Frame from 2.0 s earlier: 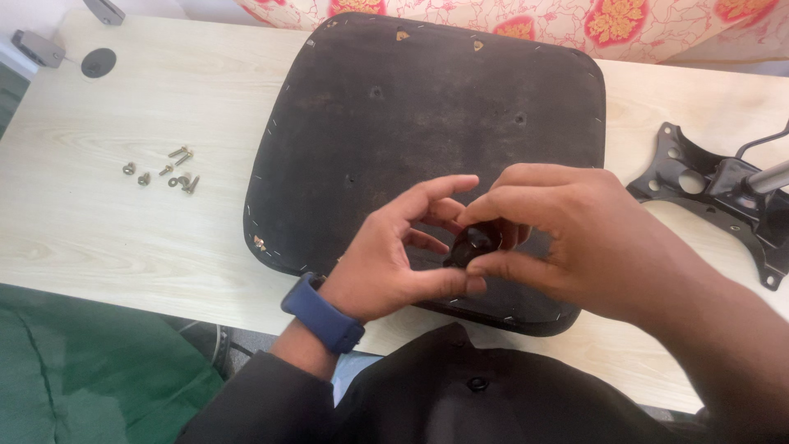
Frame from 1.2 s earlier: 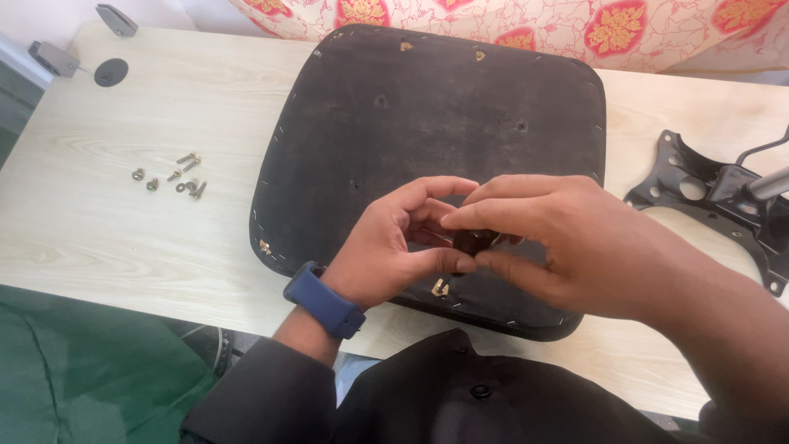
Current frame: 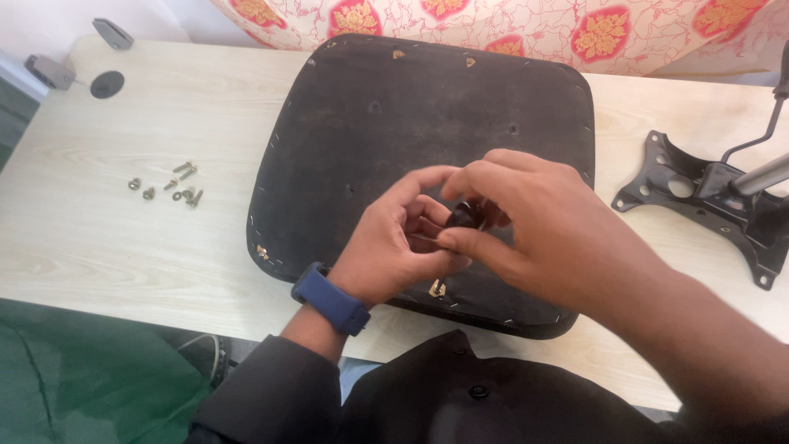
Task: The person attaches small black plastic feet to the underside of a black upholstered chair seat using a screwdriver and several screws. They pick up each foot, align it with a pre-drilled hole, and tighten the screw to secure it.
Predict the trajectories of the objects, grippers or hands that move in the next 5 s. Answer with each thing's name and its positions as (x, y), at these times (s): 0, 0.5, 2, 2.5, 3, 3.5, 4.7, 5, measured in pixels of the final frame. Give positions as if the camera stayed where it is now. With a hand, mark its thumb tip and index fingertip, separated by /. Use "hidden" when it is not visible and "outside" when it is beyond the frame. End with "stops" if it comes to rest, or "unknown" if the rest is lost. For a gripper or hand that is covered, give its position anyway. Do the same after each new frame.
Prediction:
black-handled screwdriver: (459, 232) (454, 242) (460, 235) (456, 249) (463, 227) (502, 234) (487, 244) (487, 244)
left hand: (465, 261)/(462, 174) (461, 260)/(456, 217) (467, 269)/(459, 205) (492, 303)/(487, 230) (476, 258)/(476, 206) (346, 213)/(316, 181) (331, 223)/(315, 190) (334, 226)/(315, 186)
right hand: (440, 240)/(450, 207) (466, 237)/(448, 210) (463, 253)/(487, 218) (456, 270)/(471, 235) (455, 235)/(490, 208) (540, 201)/(555, 200) (502, 227)/(527, 187) (501, 227)/(525, 186)

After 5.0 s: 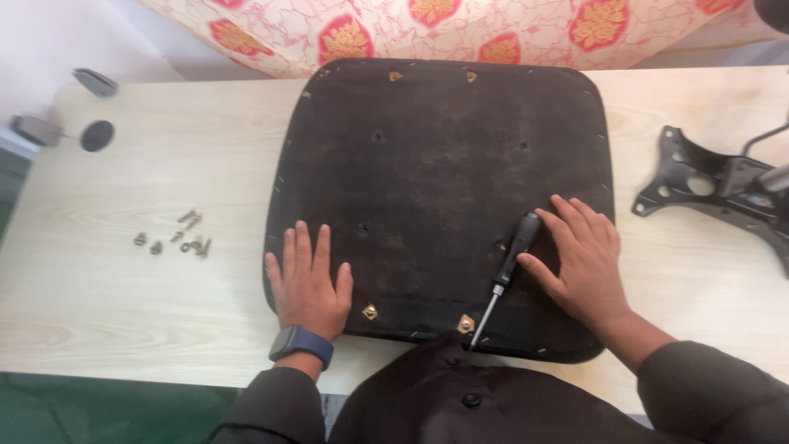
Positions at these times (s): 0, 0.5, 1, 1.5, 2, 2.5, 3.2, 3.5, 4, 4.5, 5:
black-handled screwdriver: (507, 271) (507, 271) (506, 268) (510, 268) (528, 241) (526, 214) (505, 245) (503, 245) (515, 238) (528, 194) (535, 185)
left hand: (348, 267)/(323, 229) (341, 233)/(289, 196) (331, 210)/(282, 162) (329, 221)/(257, 155) (330, 259)/(260, 191) (334, 270)/(260, 200) (334, 205)/(293, 124) (324, 178)/(289, 114) (308, 175)/(279, 129) (296, 204)/(262, 157) (305, 245)/(265, 196)
right hand: (522, 257)/(543, 210) (521, 265)/(543, 208) (488, 284)/(529, 218) (474, 287)/(516, 220) (496, 256)/(522, 191) (495, 231)/(524, 167) (469, 265)/(487, 202) (468, 267)/(485, 204) (485, 248)/(494, 193) (505, 203)/(508, 152) (513, 188)/(516, 138)

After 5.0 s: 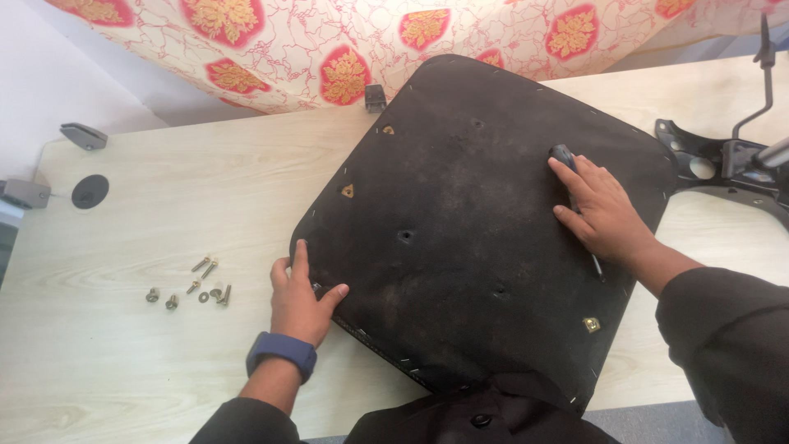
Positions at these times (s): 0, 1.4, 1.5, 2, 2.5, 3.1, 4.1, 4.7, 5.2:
black upholstered chair seat: (486, 228) (509, 240) (514, 245) (548, 256) (556, 258) (550, 230) (550, 231) (542, 246) (539, 251)
black-handled screwdriver: (576, 202) (538, 239) (548, 241) (567, 227) (564, 223) (550, 229) (556, 226) (558, 215) (541, 213)
left hand: (344, 288)/(296, 240) (365, 242)/(327, 252) (373, 248)/(334, 261) (423, 321)/(374, 343) (426, 312)/(383, 317) (415, 175)/(378, 148) (392, 205)/(323, 141) (387, 257)/(329, 208) (396, 278)/(325, 201)
right hand: (557, 208)/(555, 158) (534, 262)/(552, 202) (543, 262)/(563, 202) (556, 244)/(578, 202) (548, 243)/(578, 198) (540, 262)/(564, 215) (558, 260)/(564, 209) (561, 245)/(564, 200) (541, 246)/(550, 201)

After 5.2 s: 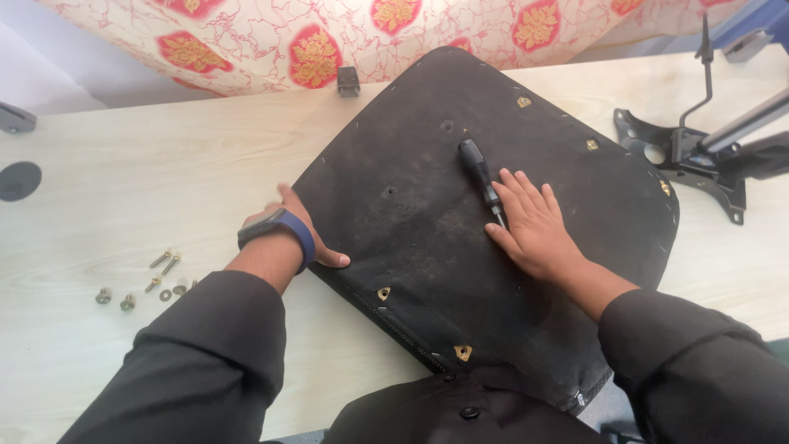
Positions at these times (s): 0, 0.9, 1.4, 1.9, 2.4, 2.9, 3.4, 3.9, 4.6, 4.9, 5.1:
black upholstered chair seat: (488, 229) (466, 242) (452, 232) (444, 217) (433, 205) stops
black-handled screwdriver: (489, 195) (466, 226) (425, 200) (397, 180) (388, 165) (397, 180) (416, 209) (416, 221) (416, 221) (415, 220) (421, 234)
metal screw: (170, 264) (170, 264) (170, 264) (170, 264) (170, 264) (170, 264) hidden hidden hidden (379, 292) (386, 307)
left hand: (350, 264)/(273, 189) (307, 286)/(265, 280) (291, 317)/(257, 313) (276, 305)/(254, 271) (270, 290)/(252, 248) (272, 293)/(251, 249) (165, 258)/(163, 234) (154, 268)/(166, 250) (239, 221)/(252, 212) (380, 295)/(386, 281) (387, 311)/(390, 295)
right hand: (490, 226)/(497, 183) (481, 245)/(462, 213) (440, 218)/(420, 187) (416, 193)/(391, 166) (405, 179)/(381, 152) (403, 204)/(393, 163) (424, 238)/(418, 194) (425, 250)/(419, 206) (420, 239)/(426, 213) (413, 229)/(412, 197) (423, 243)/(415, 191)

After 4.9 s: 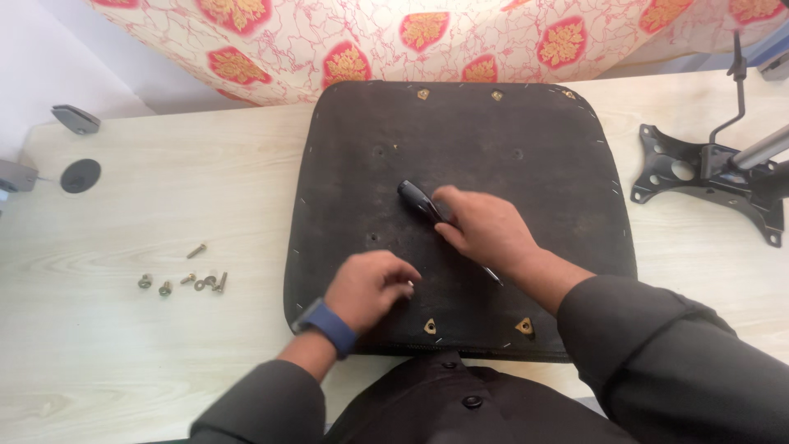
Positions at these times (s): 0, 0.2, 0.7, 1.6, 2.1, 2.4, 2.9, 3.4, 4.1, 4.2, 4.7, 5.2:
black-handled screwdriver: (444, 222) (449, 235) (465, 249) (441, 264) (437, 272) (437, 279) (439, 281) (449, 295) (439, 298) (438, 296) (456, 304) (466, 301)
metal screw: (408, 287) (415, 303) (429, 315) (432, 321) (428, 322) (432, 325) hidden hidden hidden hidden hidden (479, 361)
left hand: (409, 289)/(415, 276) (416, 304)/(419, 290) (423, 311)/(425, 298) (432, 326)/(421, 320) (427, 322)/(427, 311) (429, 326)/(434, 309) (429, 314)/(430, 307) (434, 320)/(431, 309) (436, 315)/(430, 301) (434, 308)/(431, 303) (440, 315)/(435, 295) (436, 310)/(423, 302)
right hand: (441, 230)/(441, 200) (450, 244)/(445, 195) (461, 251)/(455, 182) (446, 282)/(435, 258) (439, 289)/(431, 272) (435, 305)/(444, 273) (431, 318)/(408, 216) (439, 284)/(407, 245) (433, 285)/(419, 247) (425, 290)/(426, 238) (447, 298)/(449, 251) (449, 300)/(436, 264)

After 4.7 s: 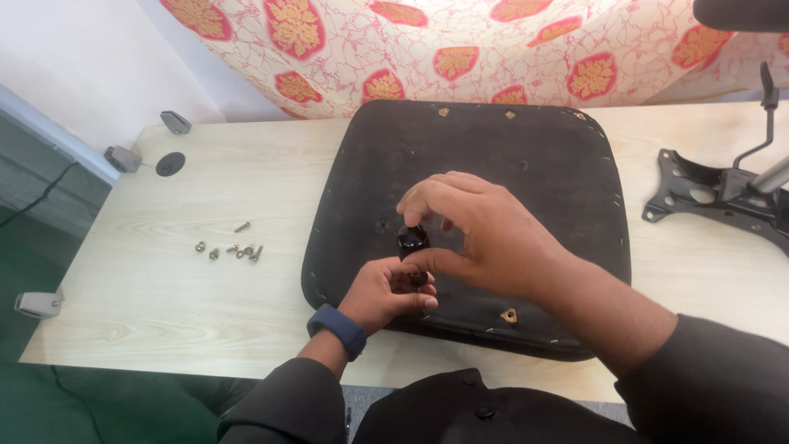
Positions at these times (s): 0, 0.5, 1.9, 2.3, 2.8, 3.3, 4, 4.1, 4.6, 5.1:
left hand: (430, 301)/(429, 283) (427, 296)/(418, 288) (425, 288)/(431, 277) (430, 299)/(427, 277) (428, 289)/(428, 282) (434, 285)/(425, 285) (430, 287)/(422, 283) stops
right hand: (413, 263)/(417, 223) (416, 266)/(410, 236) (419, 248)/(399, 221) (424, 247)/(416, 216) (410, 258)/(393, 212) (416, 251)/(398, 222) (417, 243)/(399, 222) (418, 245)/(405, 220) (426, 256)/(419, 225) (414, 256)/(415, 227)

